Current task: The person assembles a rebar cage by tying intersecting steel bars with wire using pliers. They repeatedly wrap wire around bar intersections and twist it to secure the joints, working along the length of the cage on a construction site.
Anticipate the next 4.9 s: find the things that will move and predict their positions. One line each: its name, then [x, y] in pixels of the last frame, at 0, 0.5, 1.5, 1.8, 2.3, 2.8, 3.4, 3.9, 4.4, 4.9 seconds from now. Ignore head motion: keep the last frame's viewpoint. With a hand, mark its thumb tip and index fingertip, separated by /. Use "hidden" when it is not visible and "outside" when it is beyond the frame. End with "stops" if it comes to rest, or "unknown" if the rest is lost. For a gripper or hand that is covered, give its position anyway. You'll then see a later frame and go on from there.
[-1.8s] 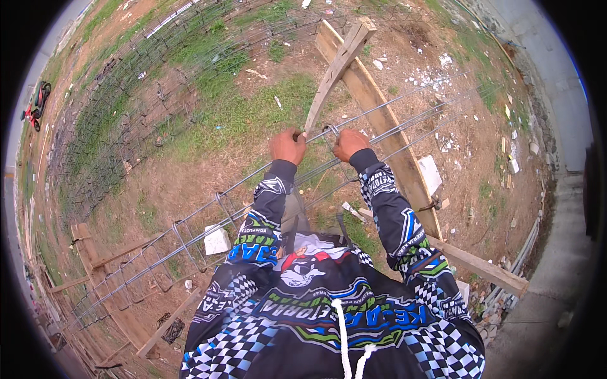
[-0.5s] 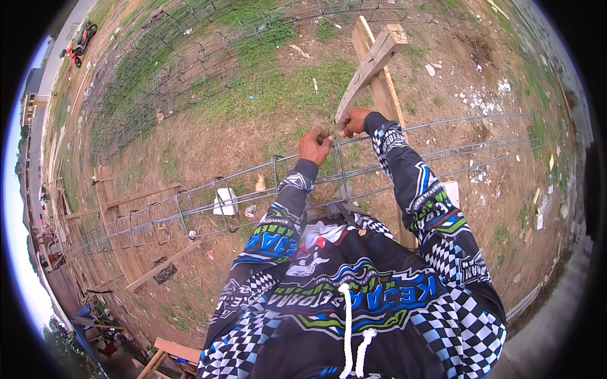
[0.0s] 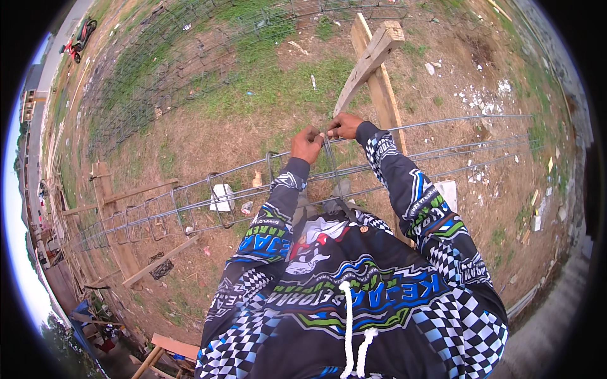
bundle of thin tie wire: [318, 135] [316, 139] [335, 136] [339, 135] [337, 139] [334, 140] [335, 138] [335, 136] [330, 125] [330, 132]
left hand: [323, 138]/[317, 136] [332, 143]/[318, 140] [328, 144]/[330, 132] [330, 146]/[336, 135] [328, 147]/[337, 138] [328, 150]/[339, 140] [330, 145]/[339, 137] [333, 147]/[340, 141] [330, 140]/[333, 137] [333, 133]/[334, 133]
right hand: [329, 134]/[330, 133] [336, 129]/[337, 123] [346, 139]/[348, 142] [348, 138]/[349, 140] [346, 146]/[348, 146] [348, 156]/[349, 146] [349, 144]/[350, 142] [345, 122]/[350, 117] [337, 119]/[345, 117] [326, 138]/[332, 142]

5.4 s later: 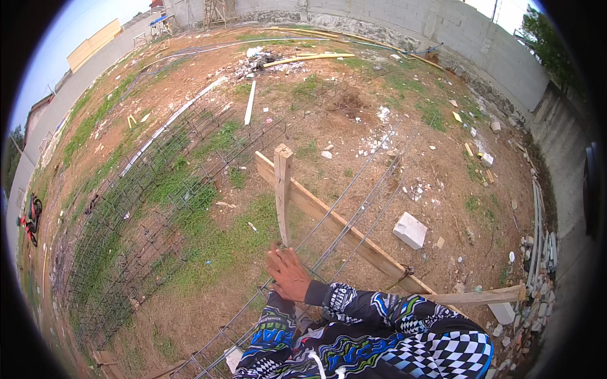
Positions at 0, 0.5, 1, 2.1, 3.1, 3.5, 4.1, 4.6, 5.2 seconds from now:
pliers with yellow-green handles: [403, 276] [405, 273] [407, 271] [413, 231] [271, 227] [263, 224] [261, 229] [264, 232] [250, 224]
bundle of thin tie wire: [281, 251] [278, 252] [269, 247] [271, 265] [282, 262] [277, 261] hidden hidden hidden
left hand: [284, 254]/[279, 253] [281, 252]/[279, 247] [269, 251]/[272, 250] [280, 267]/[272, 257] [292, 265]/[286, 257] [284, 264]/[279, 252] [257, 197]/[257, 198] [249, 201]/[252, 207] [257, 218]/[258, 225]
right hand: [273, 284]/[268, 269] [395, 266]/[403, 260] [395, 270]/[403, 270] [413, 231]/[410, 215] [272, 226]/[269, 222] [261, 216]/[266, 230] [256, 233]/[262, 239] [268, 250]/[261, 223] [269, 258]/[270, 239]

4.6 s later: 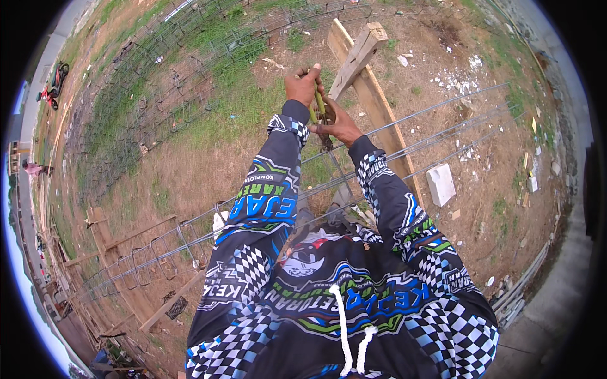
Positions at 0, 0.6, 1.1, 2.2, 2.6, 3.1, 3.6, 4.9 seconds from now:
pliers with yellow-green handles: [321, 114] [309, 96] [315, 96] [310, 122] [311, 122] [312, 120] [316, 117] [351, 144]
left hand: [313, 67]/[313, 75] [317, 92]/[313, 100] [328, 86]/[319, 86] [318, 90]/[316, 96] [296, 87]/[299, 97] [321, 81]/[322, 86] [315, 76]/[315, 86] [298, 79]/[322, 90]
right hand: [311, 133]/[314, 97] [308, 142]/[318, 120] [302, 122]/[316, 104] [306, 138]/[308, 133] [297, 137]/[297, 110] [306, 131]/[305, 122] [305, 126]/[308, 125] [343, 133]/[325, 123]

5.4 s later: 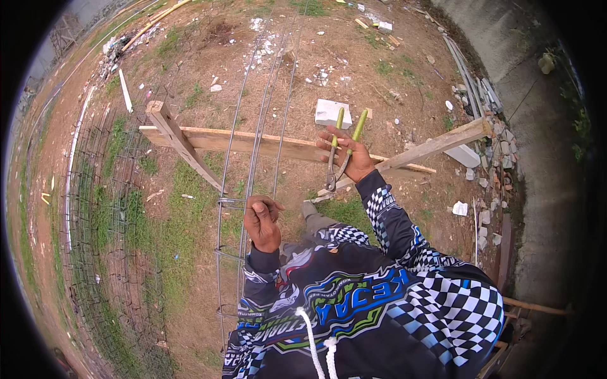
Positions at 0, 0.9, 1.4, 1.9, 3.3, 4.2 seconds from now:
pliers with yellow-green handles: [341, 150] [309, 134] [312, 136] [314, 149] [314, 170] [314, 170]
bundle of thin tie wire: [266, 207] [294, 232] [253, 273] [260, 304] [219, 255] [236, 274]
left hand: [254, 206]/[269, 206] [275, 232]/[292, 226] [236, 283]/[249, 269] [246, 318]/[256, 304] [221, 248]/[220, 244] [236, 265]/[241, 275]
right hand: [339, 142]/[327, 130] [300, 140]/[288, 112] [311, 128]/[297, 111] [325, 148]/[313, 139] [264, 210]/[264, 215] [257, 275]/[260, 273]

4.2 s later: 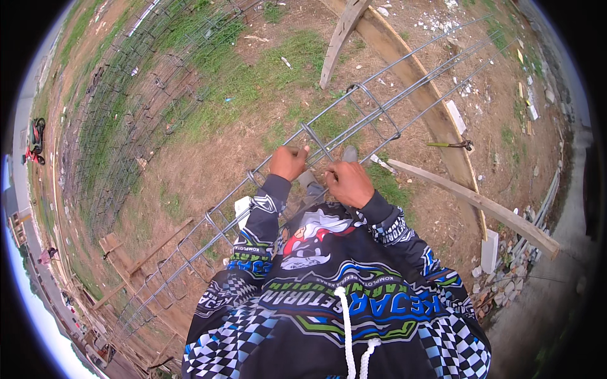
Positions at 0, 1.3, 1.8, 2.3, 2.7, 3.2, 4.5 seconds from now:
pliers with yellow-green handles: [451, 145] [451, 145] [451, 145] [451, 145] [451, 145] [451, 145] [464, 110]
bundle of thin tie wire: [299, 154] [298, 123] [298, 130] [294, 131] [295, 129] [302, 128] [288, 128]
left hand: [309, 147]/[301, 160] [309, 121]/[305, 124] [308, 126]/[302, 130] [305, 125]/[300, 130] [306, 123]/[301, 127] [316, 129]/[304, 120] [293, 120]/[296, 125]
right hand: [329, 174]/[330, 174] [317, 120]/[320, 118] [319, 132]/[323, 126] [328, 138]/[323, 131] [321, 136]/[317, 131] [301, 121]/[298, 113] [440, 105]/[452, 108]

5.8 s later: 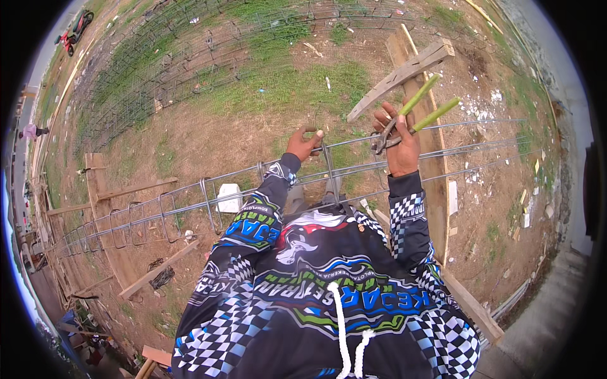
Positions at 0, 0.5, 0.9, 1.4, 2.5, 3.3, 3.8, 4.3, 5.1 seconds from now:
pliers with yellow-green handles: [408, 117] [334, 110] [338, 105] [334, 111] hidden [312, 135] [310, 106] [315, 122] [327, 86]
bundle of thin tie wire: [311, 137] [308, 137] [299, 134] hidden hidden hidden hidden hidden hidden
left hand: [320, 133]/[316, 131] [318, 133]/[311, 131] [313, 128]/[301, 119] [344, 84]/[339, 94] [336, 91]/[336, 105] [318, 89]/[315, 106] [328, 89]/[320, 102] [331, 85]/[324, 96] [344, 76]/[321, 80]
right hand: [402, 118]/[405, 102] [330, 113]/[335, 103] [326, 100]/[322, 107] [305, 124]/[309, 116] [314, 139]/[310, 123] [297, 132]/[293, 125] [302, 128]/[307, 115] [307, 123]/[301, 114] [310, 111]/[308, 107]

